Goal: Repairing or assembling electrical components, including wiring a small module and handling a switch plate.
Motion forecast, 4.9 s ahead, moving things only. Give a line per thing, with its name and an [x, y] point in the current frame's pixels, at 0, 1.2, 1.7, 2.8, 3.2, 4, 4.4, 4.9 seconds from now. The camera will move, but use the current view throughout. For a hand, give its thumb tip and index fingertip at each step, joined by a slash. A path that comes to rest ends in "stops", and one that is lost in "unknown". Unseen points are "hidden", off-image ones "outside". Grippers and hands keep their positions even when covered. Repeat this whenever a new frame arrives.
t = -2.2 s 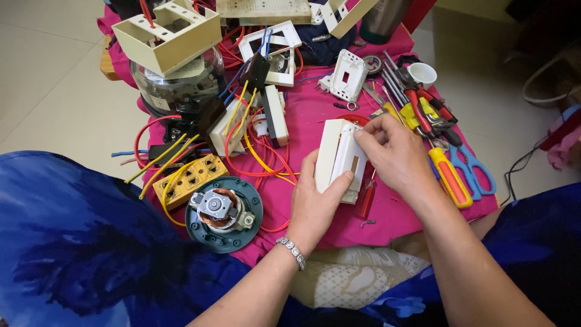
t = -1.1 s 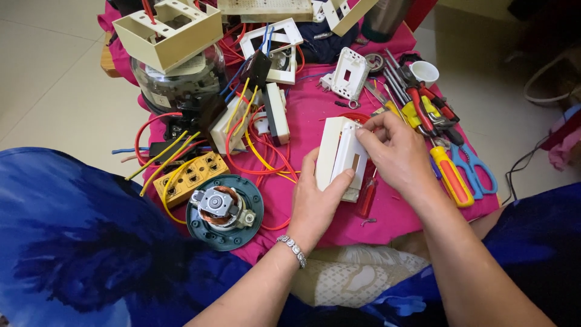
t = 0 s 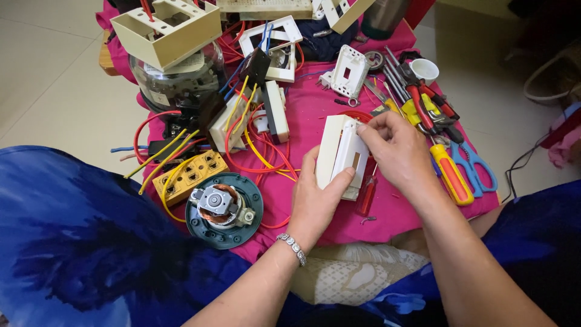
white switch plate with cream box: [342, 155] [343, 156] [342, 155] [339, 147] [339, 146] [343, 167] [321, 135] [333, 138]
small metal screw: [357, 127] [357, 128] [357, 129] [344, 117] [343, 116] [330, 140] [292, 126] [308, 143]
left hand: [355, 169]/[326, 145] [356, 170]/[327, 145] [355, 170]/[326, 146] [344, 155]/[320, 138] [347, 154]/[318, 133] [332, 151]/[315, 132] [302, 132]/[283, 130] [326, 147]/[296, 126]
right hand: [364, 131]/[368, 133] [363, 131]/[364, 137] [364, 133]/[363, 131] [361, 120]/[345, 126] [359, 126]/[347, 124] [350, 142]/[344, 130] [353, 138]/[347, 131] [361, 134]/[355, 119]

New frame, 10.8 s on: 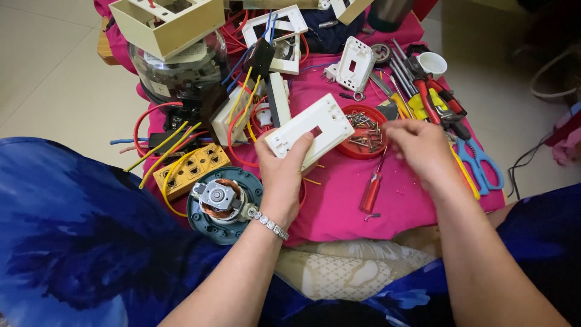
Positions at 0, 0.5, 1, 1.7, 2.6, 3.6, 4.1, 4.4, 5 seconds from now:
white switch plate with cream box: [309, 133] [302, 130] stops
round red dish of screws: [362, 132] [361, 130] [350, 152] stops
left hand: [312, 133]/[278, 131] [310, 131]/[268, 128] [305, 131]/[267, 129] stops
right hand: [386, 132]/[386, 126] [385, 143]/[393, 138] [378, 141]/[372, 131] [389, 143]/[368, 136] [387, 142]/[357, 134] [400, 145]/[368, 148] [395, 146]/[373, 149] [375, 153]/[369, 150] [367, 167]/[366, 169]

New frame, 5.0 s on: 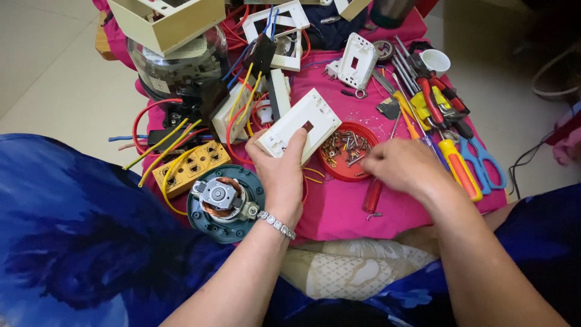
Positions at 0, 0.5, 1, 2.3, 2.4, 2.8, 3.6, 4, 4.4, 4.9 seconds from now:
white switch plate with cream box: [300, 127] [300, 127] [300, 126] [316, 129] stops
small metal screw: [283, 148] [284, 148] [284, 148] [304, 151] [304, 152] [308, 152] stops
small metal screw: hidden [358, 161] [355, 153] [352, 123] [351, 124] [356, 120] [350, 123] [350, 126] stops
left hand: [303, 129]/[266, 131] [304, 129]/[267, 130] [303, 130]/[266, 131] [329, 138]/[285, 123] [330, 139]/[285, 122] [335, 142]/[290, 120] stops
right hand: [369, 166]/[368, 168] [373, 166]/[367, 163] [361, 154]/[361, 145] [356, 126]/[360, 119] [356, 126]/[360, 122] [360, 119]/[363, 134] [353, 127]/[358, 137] [355, 132]/[357, 137] [355, 132]/[356, 138] [358, 127]/[356, 146]

